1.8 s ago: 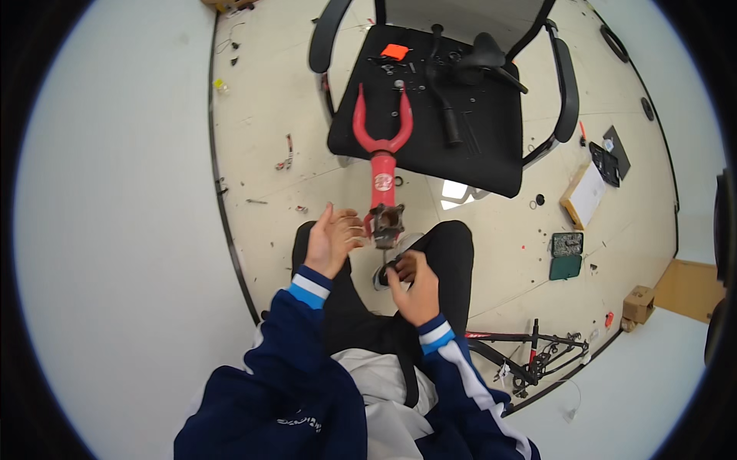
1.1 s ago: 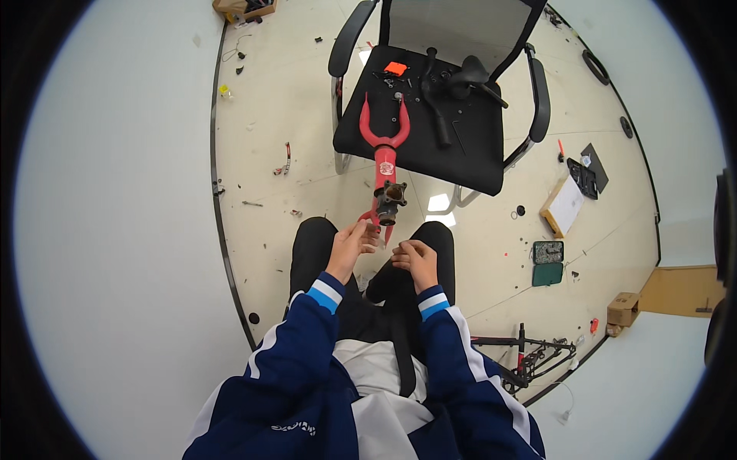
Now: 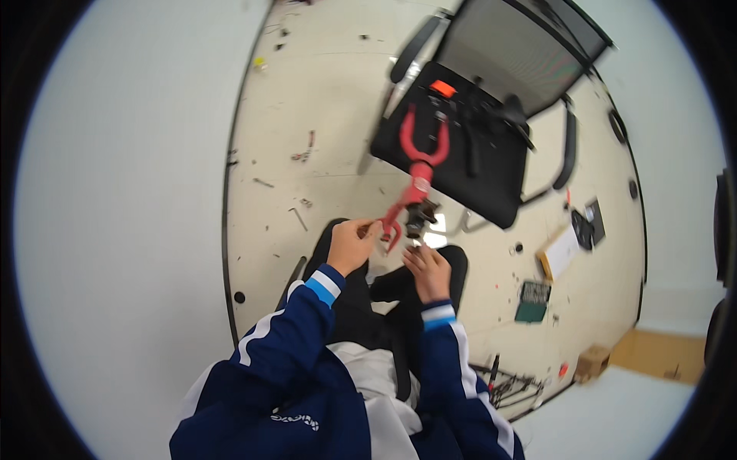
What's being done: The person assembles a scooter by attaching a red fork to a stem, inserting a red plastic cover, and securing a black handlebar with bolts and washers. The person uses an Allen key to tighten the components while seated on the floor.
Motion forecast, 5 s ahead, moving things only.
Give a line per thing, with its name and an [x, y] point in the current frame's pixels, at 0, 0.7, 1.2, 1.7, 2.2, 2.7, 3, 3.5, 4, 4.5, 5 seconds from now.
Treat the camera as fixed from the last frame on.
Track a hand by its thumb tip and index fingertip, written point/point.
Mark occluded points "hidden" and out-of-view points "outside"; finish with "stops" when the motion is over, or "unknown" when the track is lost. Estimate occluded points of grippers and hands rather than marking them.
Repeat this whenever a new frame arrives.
L-shaped Allen key: [298, 217] [297, 221] [319, 183] [405, 284] [424, 258] [427, 259] [428, 259] [426, 258] [422, 257] [429, 270] [429, 270]
left hand: [378, 225]/[375, 225] [305, 227]/[300, 233] [321, 196]/[321, 197] [394, 282]/[404, 275] [420, 237]/[421, 236] [424, 238]/[424, 239] [426, 238]/[423, 241] [427, 236]/[425, 240] [424, 242]/[416, 243] [428, 236]/[430, 244] [426, 238]/[432, 243]
right hand: [424, 244]/[413, 245] [503, 300]/[479, 295] [456, 262]/[442, 263] [413, 279]/[402, 285] [422, 263]/[417, 263] [429, 264]/[415, 264] [430, 265]/[424, 259] [421, 263]/[419, 265] [418, 260]/[411, 262] [431, 256]/[416, 258] [430, 255]/[414, 259]

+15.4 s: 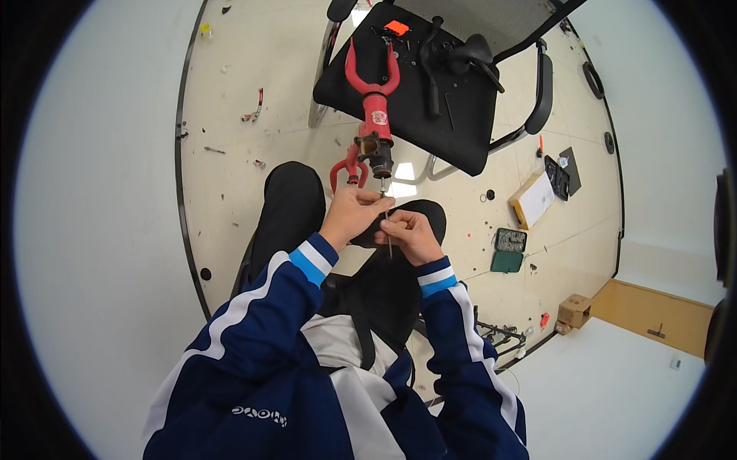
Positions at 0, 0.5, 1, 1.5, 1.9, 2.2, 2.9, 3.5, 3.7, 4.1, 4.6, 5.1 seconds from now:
L-shaped Allen key: [388, 233] [392, 235] [392, 237] [479, 150] [462, 103] stops
long bolt with round cap: [382, 187] [384, 190] [383, 196] [410, 80] [402, 55] stops
black spacer ring: [382, 172] [382, 172] [382, 172] [382, 172] [382, 172] [381, 170] [374, 190] [472, 80] [472, 87] stops
black handlebar stem clamp: [374, 152] [374, 152] [374, 152] [374, 152] [374, 152] [374, 154] [377, 151] [373, 151] [376, 152] [373, 153] [373, 164] [382, 231]
left hand: [390, 202]/[387, 207] [389, 200]/[393, 208] [384, 205]/[384, 209] [402, 90]/[392, 92] [387, 82]/[382, 91] [369, 166]/[361, 136] [369, 157]/[366, 133] [360, 162]/[351, 137] [364, 166]/[353, 139] [371, 141]/[361, 136] [370, 144]/[359, 143] [378, 209]/[366, 199]
right hand: [385, 222]/[379, 226] [388, 225]/[384, 229] [387, 247]/[386, 253] [462, 157]/[461, 162] [445, 138]/[450, 134] [395, 163]/[387, 161] [383, 180]/[370, 175] [469, 97]/[463, 97] [419, 163]/[413, 160] [392, 134]/[388, 141] [376, 135]/[367, 155] [386, 202]/[377, 202]

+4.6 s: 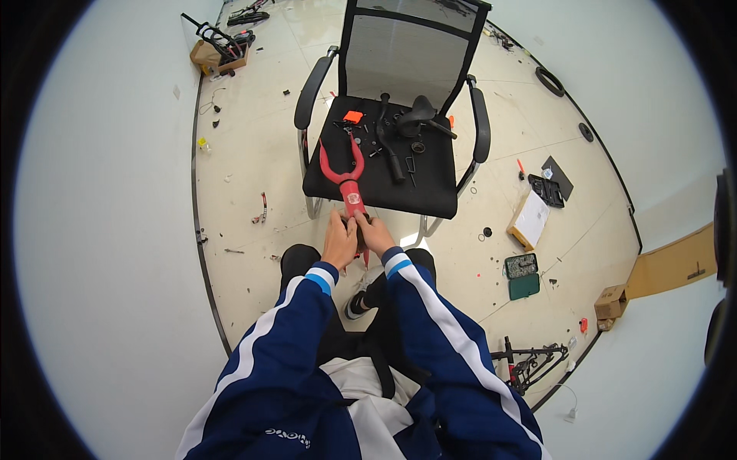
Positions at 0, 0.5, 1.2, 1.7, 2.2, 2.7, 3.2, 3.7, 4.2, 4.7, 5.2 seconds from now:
black handlebar stem clamp: [356, 231] [372, 279] [432, 210] [412, 146] stops
red bicycle fork: [346, 178] [346, 178] [346, 178] [346, 178] [345, 179] [351, 182] [349, 182] [353, 186] [348, 182] [349, 158] [365, 129]
red balance bike frame: [354, 205] [354, 205] [354, 205] [354, 205] [349, 214] [349, 215] [351, 219] [353, 225] [349, 233] [362, 234] [363, 246]
left hand: [352, 217]/[344, 219] [369, 265]/[360, 261] [280, 263]/[278, 263] [304, 261]/[301, 257] [334, 185]/[330, 176] [346, 177]/[336, 185] [349, 178]/[348, 186] [353, 184]/[348, 190] [346, 178]/[338, 181] [352, 159]/[342, 157] [359, 131]/[357, 133]
right hand: [357, 209]/[356, 228] [377, 259]/[372, 263] [442, 212]/[440, 212] [412, 240]/[410, 240] [342, 195]/[366, 197] [342, 199]/[367, 196] [346, 209]/[367, 206] [352, 218]/[370, 215] [349, 235]/[369, 232] [366, 247]/[384, 240] [360, 275]/[379, 262]

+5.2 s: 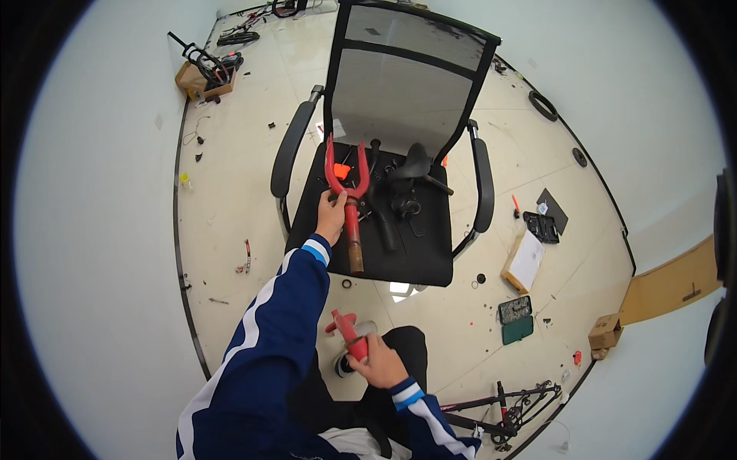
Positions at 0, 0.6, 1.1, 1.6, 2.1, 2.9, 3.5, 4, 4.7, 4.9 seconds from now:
red balance bike frame: [350, 335] [345, 331] [354, 341] [247, 306] [238, 296] [239, 296] [240, 361] [225, 423] [231, 432] [231, 443]
left hand: [344, 192]/[341, 191] [305, 267]/[308, 262] [363, 343]/[344, 302] [285, 275]/[264, 259] [228, 293]/[224, 265] [185, 293]/[238, 273] [168, 379]/[238, 308] [221, 458]/[255, 340] [235, 459]/[263, 348] outside/[263, 356]
right hand: [348, 357]/[368, 339] [337, 347]/[353, 329] [371, 309]/[374, 304] [371, 347]/[380, 305] [383, 335]/[394, 332] [384, 337]/[392, 336] [392, 357]/[397, 348] [255, 399]/[257, 384] [265, 388]/[269, 379] [263, 402]/[267, 394]

